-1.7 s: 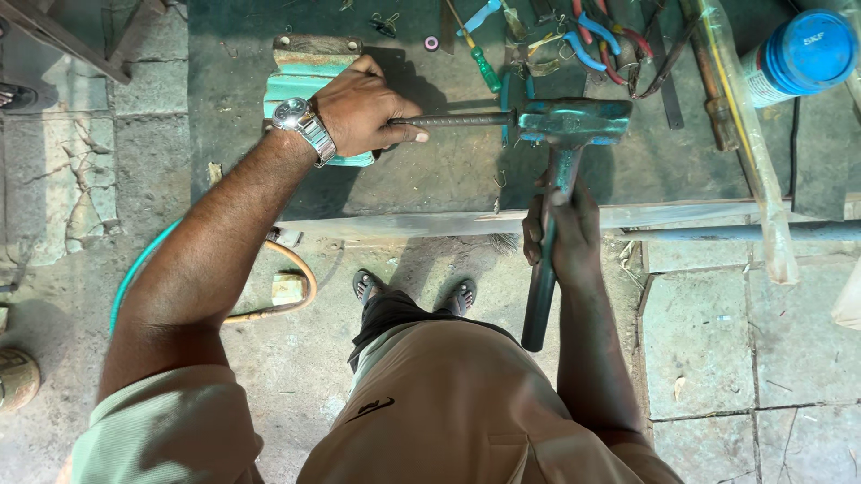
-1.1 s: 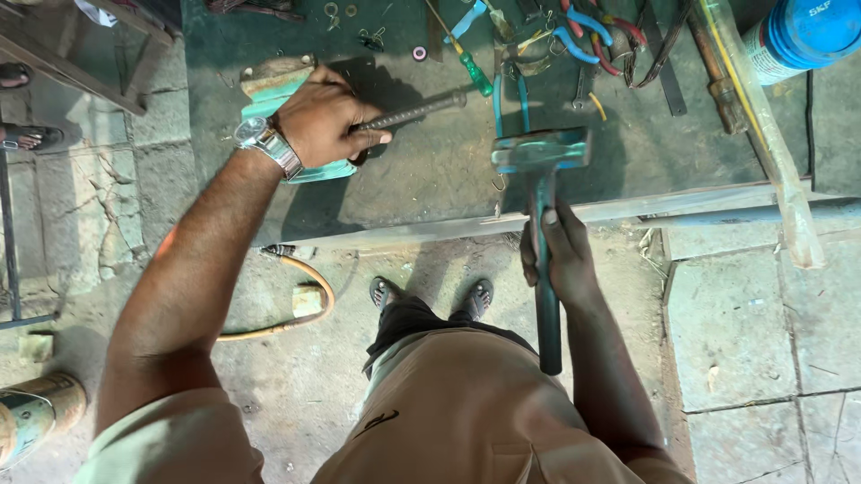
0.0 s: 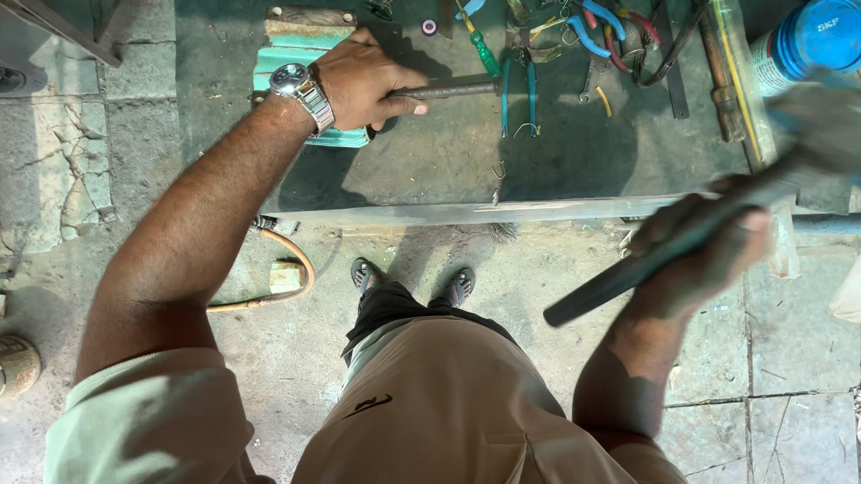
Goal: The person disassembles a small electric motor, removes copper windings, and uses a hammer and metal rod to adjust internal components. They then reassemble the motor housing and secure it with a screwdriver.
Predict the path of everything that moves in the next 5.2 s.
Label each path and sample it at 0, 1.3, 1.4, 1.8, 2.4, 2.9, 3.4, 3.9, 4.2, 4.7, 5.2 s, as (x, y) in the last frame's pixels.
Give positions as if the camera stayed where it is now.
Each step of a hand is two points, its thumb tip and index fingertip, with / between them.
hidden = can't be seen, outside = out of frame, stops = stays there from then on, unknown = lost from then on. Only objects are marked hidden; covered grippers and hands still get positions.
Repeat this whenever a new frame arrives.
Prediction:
small sledgehammer with blue head: (747, 195) (570, 190) (624, 180) (517, 168) (581, 179) (548, 186) (524, 186) (540, 190) (510, 174) (485, 184) (589, 203)
ribbed metal rod: (437, 91) (428, 83) (433, 93) (436, 103) (462, 100) (462, 106) (438, 101) (439, 102) (439, 106) (432, 101) (250, 61)
teal finned motor housing: (304, 74) (305, 69) (312, 73) (315, 60) (349, 75) (363, 68) (343, 64) (341, 62) (339, 68) (350, 67) (350, 64)
left hand: (421, 114)/(419, 97) (415, 113)/(407, 96) (421, 117)/(425, 91) (407, 123)/(399, 112) (446, 122)/(455, 98) (440, 129)/(445, 110) (422, 122)/(425, 111) (415, 121)/(416, 111) (416, 118)/(416, 111) (416, 116)/(410, 101) (420, 120)/(442, 81)
right hand: (757, 225)/(708, 192) (565, 214)/(559, 187) (613, 209)/(600, 183) (538, 189)/(516, 178) (567, 182)/(571, 173) (527, 199)/(539, 184) (499, 201)/(512, 186) (522, 204)/(529, 187) (495, 194)/(504, 173) (469, 199)/(478, 177) (588, 196)/(584, 197)

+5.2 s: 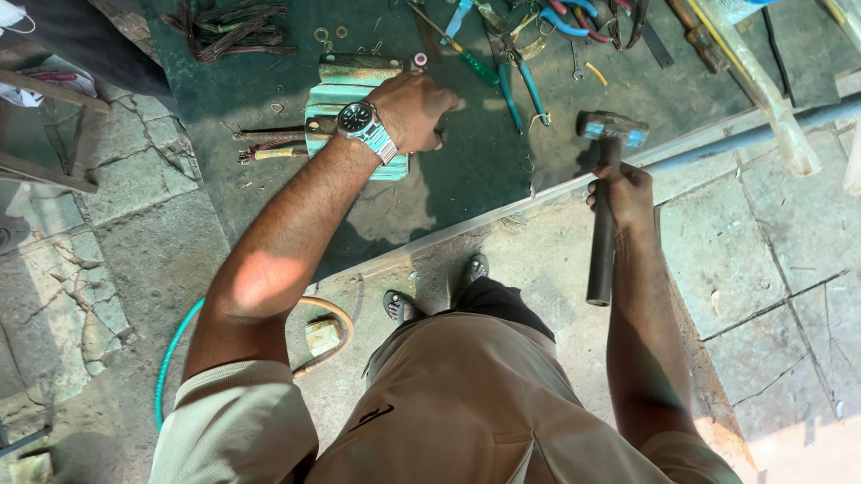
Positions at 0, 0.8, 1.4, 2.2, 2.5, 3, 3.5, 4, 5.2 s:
small sledgehammer with blue head: (607, 177) (555, 127) stops
ribbed metal rod: (269, 134) (369, 171) (329, 152) (429, 201) stops
teal finned motor housing: (352, 114) (356, 175) stops
copper winding bundle with yellow sleeve: (272, 153) (233, 187) (229, 184) (310, 194) (448, 203) (612, 270) (576, 240) (521, 135) (366, 271)
left hand: (436, 145)/(447, 106) (207, 165)/(206, 150) (210, 188)/(209, 174) (281, 163)/(291, 160) (439, 176)/(444, 176) (618, 259)/(613, 267) (571, 247)/(574, 247) (503, 136)/(515, 152) (386, 261)/(353, 285)
right hand: (601, 172)/(597, 174) (394, 180)/(381, 159) (417, 168)/(410, 158) (454, 200)/(478, 151) (503, 252)/(528, 211) (591, 336)/(607, 320) (538, 416)/(542, 405) (448, 461)/(438, 460) (507, 356)/(505, 350)

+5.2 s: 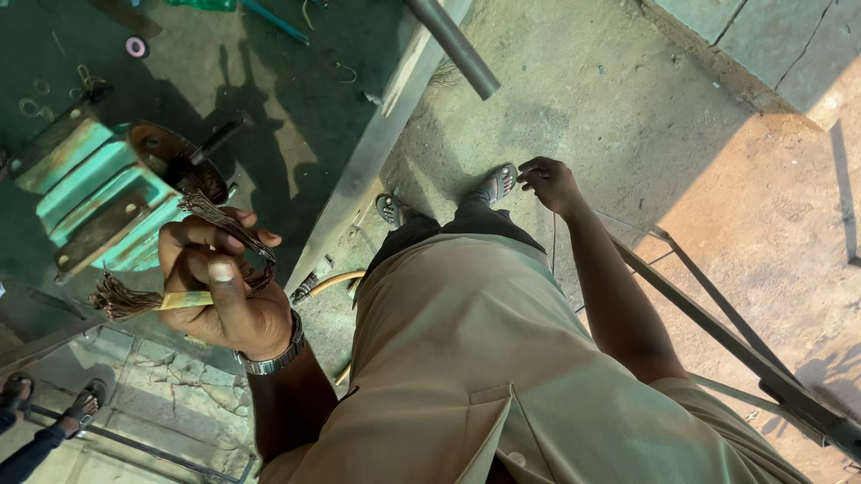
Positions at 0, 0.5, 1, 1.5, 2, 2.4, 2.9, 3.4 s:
copper winding bundle with yellow sleeve: (222, 269) (312, 304) (298, 253) (360, 163) (398, 136) (403, 135) (404, 128) (338, 120)
left hand: (215, 255)/(241, 277) (234, 325)/(286, 296) (260, 232)/(240, 224) (301, 146)/(300, 131) (358, 135)/(344, 113) (369, 144)/(355, 118) (393, 142)/(347, 108) (365, 121)/(312, 110)
right hand: (524, 175)/(520, 170) (378, 224)/(354, 208) (324, 221)/(310, 216) (364, 108)/(342, 105) (358, 57)/(355, 96) (357, 56)/(356, 102) (366, 49)/(355, 87) (407, 135)/(373, 103)

